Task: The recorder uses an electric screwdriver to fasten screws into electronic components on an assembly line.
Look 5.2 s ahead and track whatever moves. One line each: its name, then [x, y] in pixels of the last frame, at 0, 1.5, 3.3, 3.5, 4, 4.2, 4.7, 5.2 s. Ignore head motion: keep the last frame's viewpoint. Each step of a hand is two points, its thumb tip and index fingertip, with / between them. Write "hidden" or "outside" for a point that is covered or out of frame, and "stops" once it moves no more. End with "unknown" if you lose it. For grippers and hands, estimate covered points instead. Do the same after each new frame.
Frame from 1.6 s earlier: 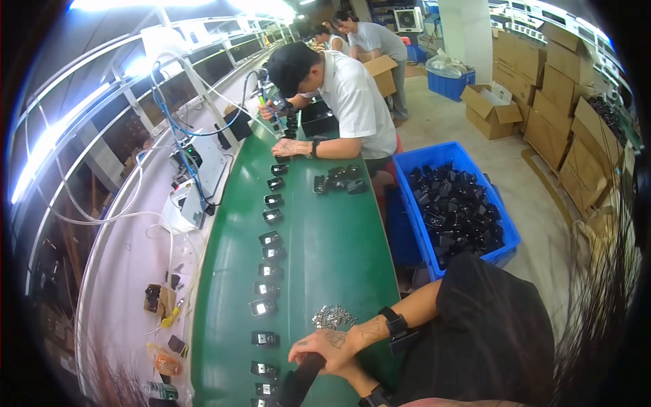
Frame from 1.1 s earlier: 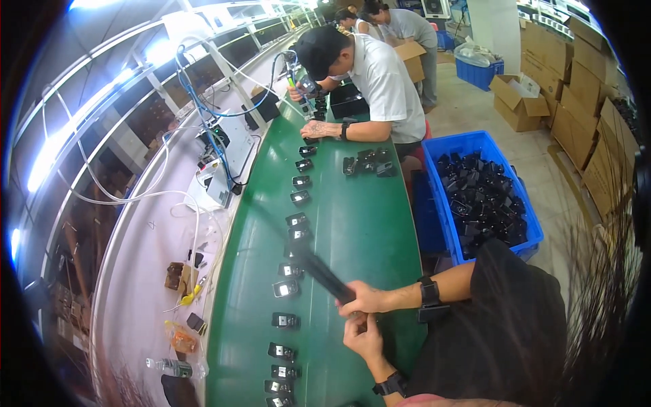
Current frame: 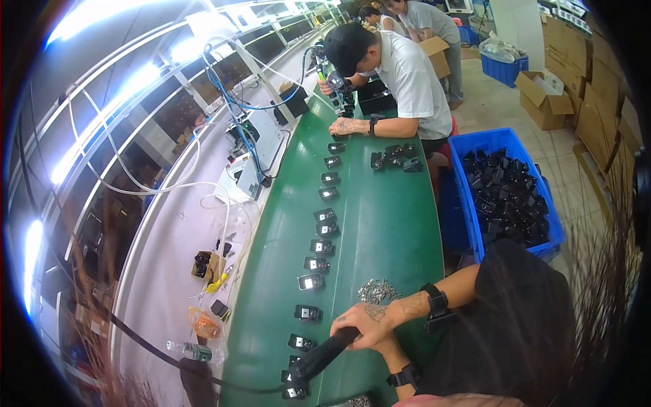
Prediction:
black corded electric screwdriver: [323, 355] [339, 268] [336, 308] [336, 311] [333, 305] [332, 302] [330, 298] [330, 295]
left hand: [370, 311]/[360, 312] [378, 308]/[373, 313] [358, 342]/[327, 332] [359, 341]/[329, 331] [360, 338]/[330, 328] [362, 337]/[331, 326] unknown
right hand: [350, 347]/[338, 336] [344, 304]/[345, 293] [335, 328]/[321, 313] [334, 332]/[320, 317] unknown

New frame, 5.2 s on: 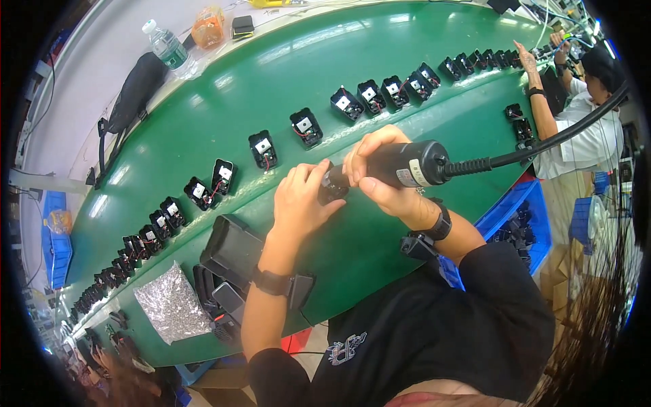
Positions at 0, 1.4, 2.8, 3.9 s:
black corded electric screwdriver: [395, 166] [413, 159] [410, 176] [450, 194]
black plastic housing with wires: hidden [337, 177] [343, 175] [237, 166]
right hand: [359, 181]/[366, 149] [378, 172]/[390, 136] [366, 178]/[376, 170] [419, 217]/[420, 193]

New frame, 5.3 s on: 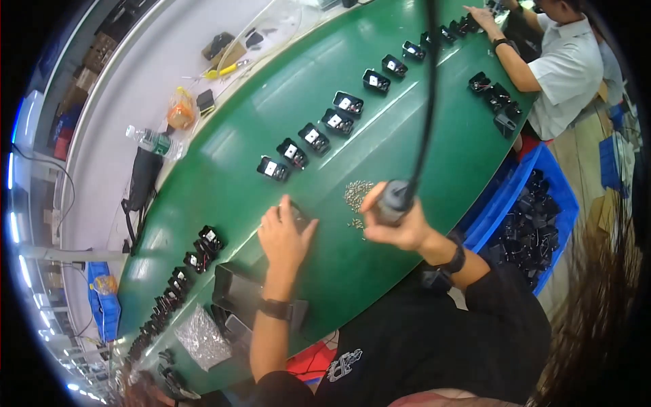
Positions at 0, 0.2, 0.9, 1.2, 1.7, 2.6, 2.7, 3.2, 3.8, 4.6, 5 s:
black corded electric screwdriver: [393, 201] [432, 187] [443, 206] [402, 235] [361, 244] [327, 239] [328, 245] [326, 243] [471, 208] [435, 223] [415, 219]
black plastic housing with wires: [224, 230] [224, 230] [224, 230] [224, 230] [224, 230] [308, 237] [308, 237] [300, 235] [225, 230] stops
black plastic housing with wires: [297, 214] [315, 231] [322, 221] stops
left hand: [310, 222]/[282, 196] [327, 234]/[298, 207] [349, 244]/[346, 240] [328, 258]/[329, 252] [338, 271]/[328, 261] [316, 246]/[294, 222] [316, 245]/[295, 223] [302, 244]/[281, 218] [376, 246]/[373, 238] [339, 242]/[345, 237] [331, 231]/[343, 234]
right hand: [365, 232]/[363, 210] [402, 208]/[405, 185] [418, 223]/[423, 191] [395, 259]/[396, 220] [354, 264]/[354, 226] [302, 251]/[299, 237] [301, 255]/[298, 249] [311, 261]/[303, 244] [442, 224]/[452, 194] [424, 254]/[430, 215] [407, 243]/[411, 203]

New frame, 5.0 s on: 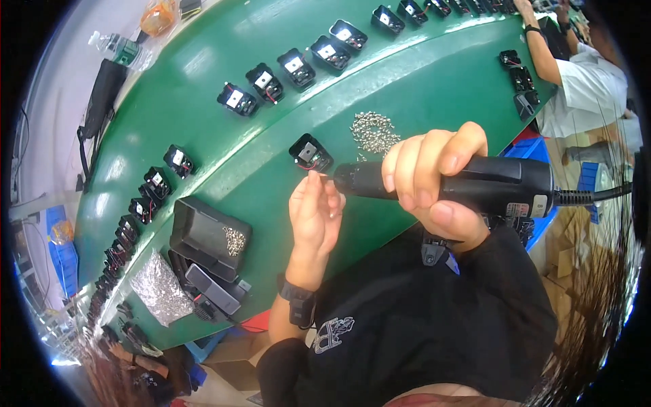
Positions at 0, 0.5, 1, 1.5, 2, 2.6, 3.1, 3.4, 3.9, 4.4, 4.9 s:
black corded electric screwdriver: [453, 184] [430, 164] [392, 136] [389, 163] [393, 148] [511, 174] [511, 176] [510, 163] [514, 170] [520, 166] [485, 153]
black plastic housing with wires: [310, 154] [310, 154] [310, 159] [315, 158] [314, 154] [192, 140] stops
black plastic housing with wires: [264, 82] [264, 82] [264, 82] [264, 82] [264, 82] [264, 82] [258, 94] [332, 135] [348, 124] stops
left hand: [308, 174]/[322, 180] [316, 180]/[324, 187] [326, 169]/[290, 134] [323, 167]/[301, 132] [316, 164]/[298, 134] [246, 129]/[209, 83] [275, 102]/[240, 77] [346, 145]/[314, 106] [373, 168]/[370, 158] [363, 165]/[358, 159] [332, 167]/[343, 170]
right hand: [433, 213]/[452, 161] [408, 192]/[418, 141] [349, 154]/[358, 116] [338, 174]/[347, 154] [352, 167]/[356, 138] [484, 184]/[494, 157] [477, 187]/[487, 161] [480, 175]/[487, 147] [480, 182]/[490, 154] [496, 187]/[512, 151] [481, 187]/[490, 139]

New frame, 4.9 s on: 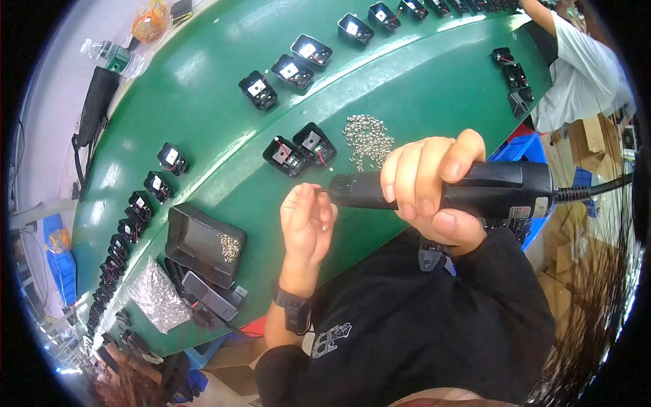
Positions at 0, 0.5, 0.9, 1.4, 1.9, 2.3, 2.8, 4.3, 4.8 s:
black corded electric screwdriver: [450, 189] [367, 151] [349, 144] [347, 176] [462, 188] [522, 168] [526, 173] [496, 154] [453, 123]
black plastic housing with wires: [286, 156] [286, 156] [288, 155] [291, 157] [208, 139] [185, 142] stops
left hand: [302, 186]/[313, 189] [310, 179]/[266, 148] [309, 167]/[271, 134] [307, 158]/[278, 134] [214, 155]/[197, 122] [323, 166]/[321, 157] [371, 166]/[368, 162] [341, 153]/[335, 148] [340, 165]/[325, 124]
right hand: [442, 227]/[458, 172] [321, 176]/[328, 127] [302, 167]/[306, 125] [290, 180]/[292, 171] [425, 214]/[448, 172] [499, 177]/[512, 150] [499, 188]/[513, 158] [476, 183]/[492, 137] [415, 133]/[432, 95]

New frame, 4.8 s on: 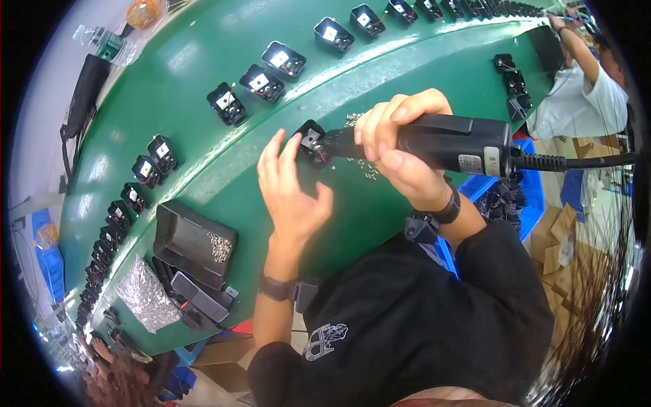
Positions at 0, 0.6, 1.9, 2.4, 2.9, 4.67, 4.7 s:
black corded electric screwdriver: [427, 143] [416, 136] [442, 143] [435, 137] [428, 152] [480, 92] [475, 89]
black plastic housing with wires: [312, 141] [316, 144] [326, 136] [333, 139] [339, 136] [193, 122] [193, 122]
left hand: [314, 177]/[296, 136] [322, 161]/[300, 124] [335, 164]/[302, 115] [341, 159]/[319, 115] [340, 150]/[327, 111] [276, 95]/[242, 49] [278, 94]/[243, 46]
right hand: [383, 155]/[404, 112] [366, 146]/[388, 105] [401, 154]/[424, 112] [390, 150]/[407, 113] [374, 157]/[388, 135] [458, 92]/[466, 81] [455, 91]/[463, 79]

